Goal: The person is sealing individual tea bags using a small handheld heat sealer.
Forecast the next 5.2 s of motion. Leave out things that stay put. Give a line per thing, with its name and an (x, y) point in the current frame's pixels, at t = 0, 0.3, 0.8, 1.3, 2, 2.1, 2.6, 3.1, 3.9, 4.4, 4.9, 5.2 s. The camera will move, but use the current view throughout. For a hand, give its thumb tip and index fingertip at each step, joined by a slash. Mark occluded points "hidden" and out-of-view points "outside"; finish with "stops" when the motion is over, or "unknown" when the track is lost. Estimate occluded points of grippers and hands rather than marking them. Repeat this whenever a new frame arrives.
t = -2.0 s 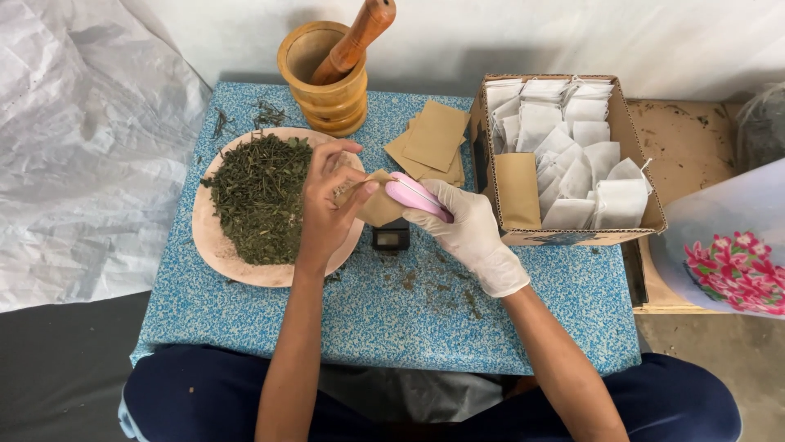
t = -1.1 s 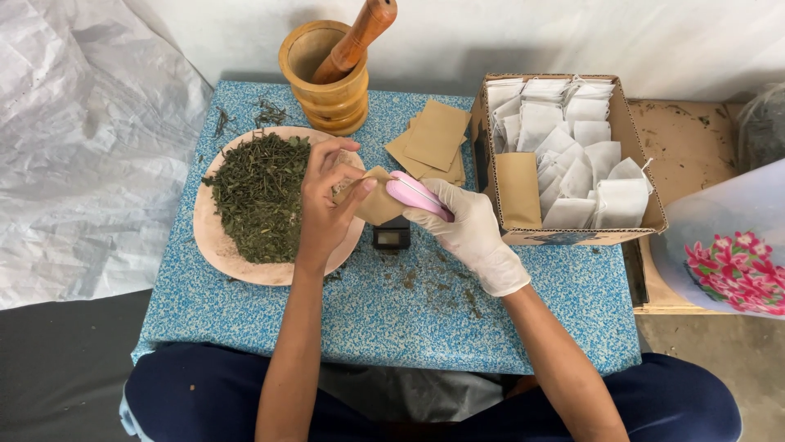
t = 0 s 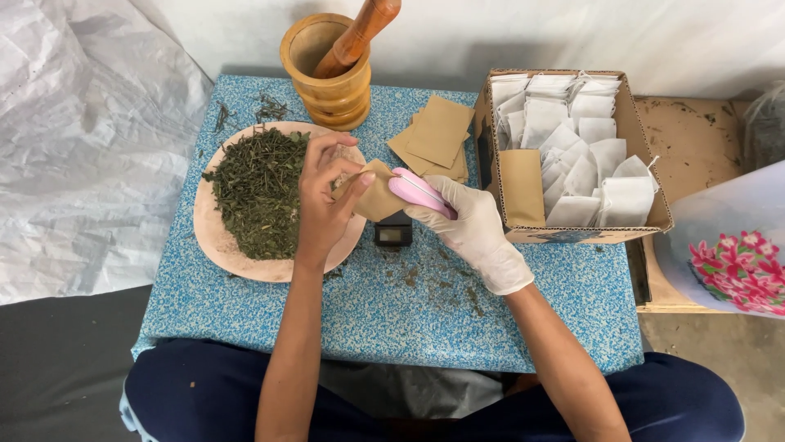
brown paper tea pouch: (378, 192) (377, 191) (377, 191) (375, 189) (372, 188) (372, 187) (370, 187) (368, 184) (363, 181) (359, 179) (348, 170) (352, 171)
left hand: (373, 171)/(365, 181) (372, 171)/(364, 180) (370, 170)/(363, 180) (368, 169)/(359, 180) (365, 168)/(358, 179) (365, 167)/(356, 180) (362, 166)/(354, 179) (359, 164)/(352, 178) (353, 163)/(345, 177) (349, 161)/(342, 175) (327, 155)/(329, 167) (331, 158)/(339, 168)

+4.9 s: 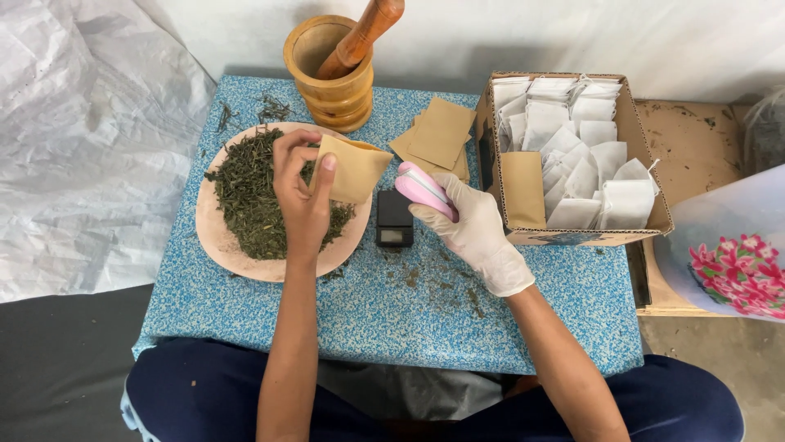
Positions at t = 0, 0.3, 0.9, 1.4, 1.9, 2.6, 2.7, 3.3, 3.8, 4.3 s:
pink handheld heat sealer: (424, 192) (433, 187) (461, 185) (456, 184) (455, 184) (462, 179) (460, 179) (457, 179) (453, 177) (437, 186)
brown paper tea pouch: (351, 169) (355, 171) (380, 201) (390, 226) (385, 224) (397, 217) (396, 215) (397, 209) (396, 204) (392, 204)
left hand: (330, 155)/(332, 167) (334, 158)/(342, 168) (377, 173)/(381, 173) (412, 199)/(427, 206) (402, 202)/(423, 211) (407, 197)/(408, 199) (400, 197)/(400, 201) (395, 190)/(394, 193) (384, 181)/(380, 190) (384, 181)/(379, 190)
right hand: (410, 207)/(423, 184) (421, 200)/(430, 177) (431, 205)/(453, 171) (423, 196)/(438, 179) (423, 199)/(438, 188) (434, 193)/(448, 180) (433, 193)/(447, 179) (432, 192)/(442, 179) (419, 199)/(438, 169) (408, 213)/(436, 159)

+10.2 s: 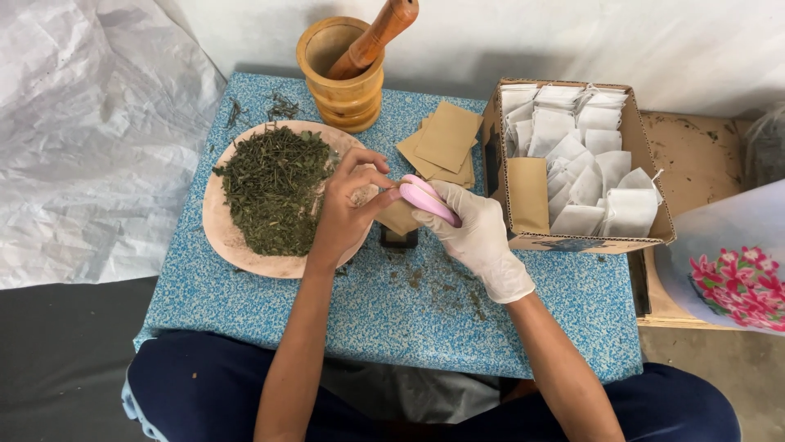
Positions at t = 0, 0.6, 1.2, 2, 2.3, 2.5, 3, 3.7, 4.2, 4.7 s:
brown paper tea pouch: (400, 209) (400, 207) (398, 205) (396, 204) (396, 204) (395, 203) (394, 201) (391, 200) stops
left hand: (400, 187)/(397, 192) (399, 186)/(391, 191) (398, 184)/(389, 190) (393, 181)/(384, 188) (392, 181)/(384, 186) (391, 181)/(383, 186) (389, 179)/(381, 186) (389, 178)/(379, 184) (385, 176)/(376, 183) (381, 174)/(370, 181)

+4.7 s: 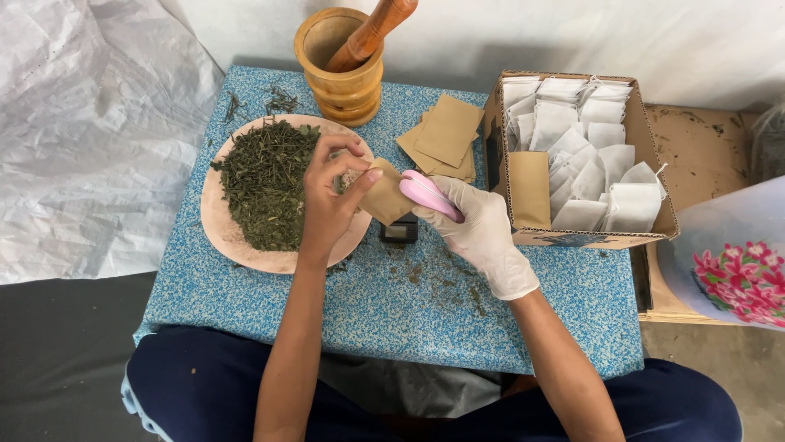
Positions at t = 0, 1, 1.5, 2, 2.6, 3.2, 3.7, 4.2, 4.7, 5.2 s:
brown paper tea pouch: (386, 192) (382, 190) (380, 189) (376, 188) (374, 187) (371, 186) (363, 173) (402, 203) stops
left hand: (381, 168)/(369, 175) (375, 164)/(364, 172) (373, 162)/(362, 171) (370, 159)/(359, 172) (366, 159)/(355, 172) (362, 159)/(350, 169) (344, 152)/(340, 166) (395, 182)/(390, 183) (401, 189)/(400, 184) (411, 194)/(410, 176)
right hand: (409, 209)/(423, 179) (408, 208)/(422, 179) (408, 208)/(422, 179) (409, 208)/(423, 179) (408, 208)/(422, 179) (408, 208)/(423, 180) (414, 202)/(435, 161) (409, 212)/(433, 163) (412, 214)/(425, 182) (405, 214)/(419, 184)

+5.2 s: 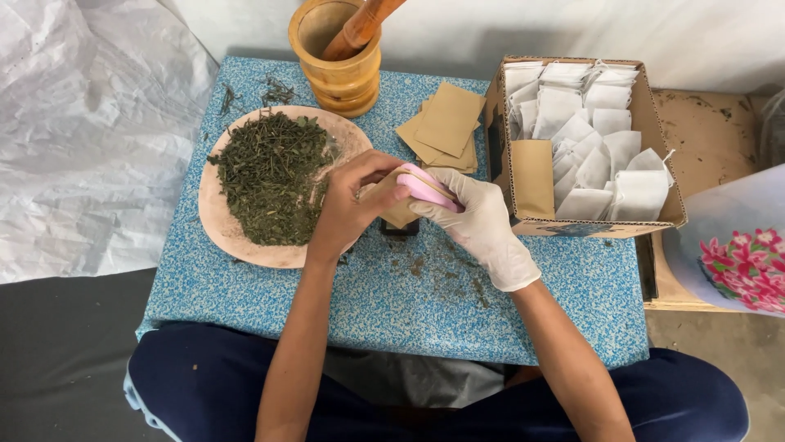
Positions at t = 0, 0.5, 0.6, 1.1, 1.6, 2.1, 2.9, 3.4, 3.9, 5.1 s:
left hand: (412, 186)/(411, 167) (410, 186)/(407, 178) (409, 185)/(408, 180) (402, 175)/(396, 182) (401, 173)/(392, 183) (397, 170)/(390, 183) (393, 167)/(385, 181) (393, 167)/(381, 181) stops
right hand: (406, 207)/(420, 175) (414, 205)/(426, 194) (415, 200)/(427, 192) (409, 196)/(422, 193) (412, 197)/(428, 194) (408, 196)/(424, 192) (406, 196)/(425, 194) (413, 197)/(430, 193) stops

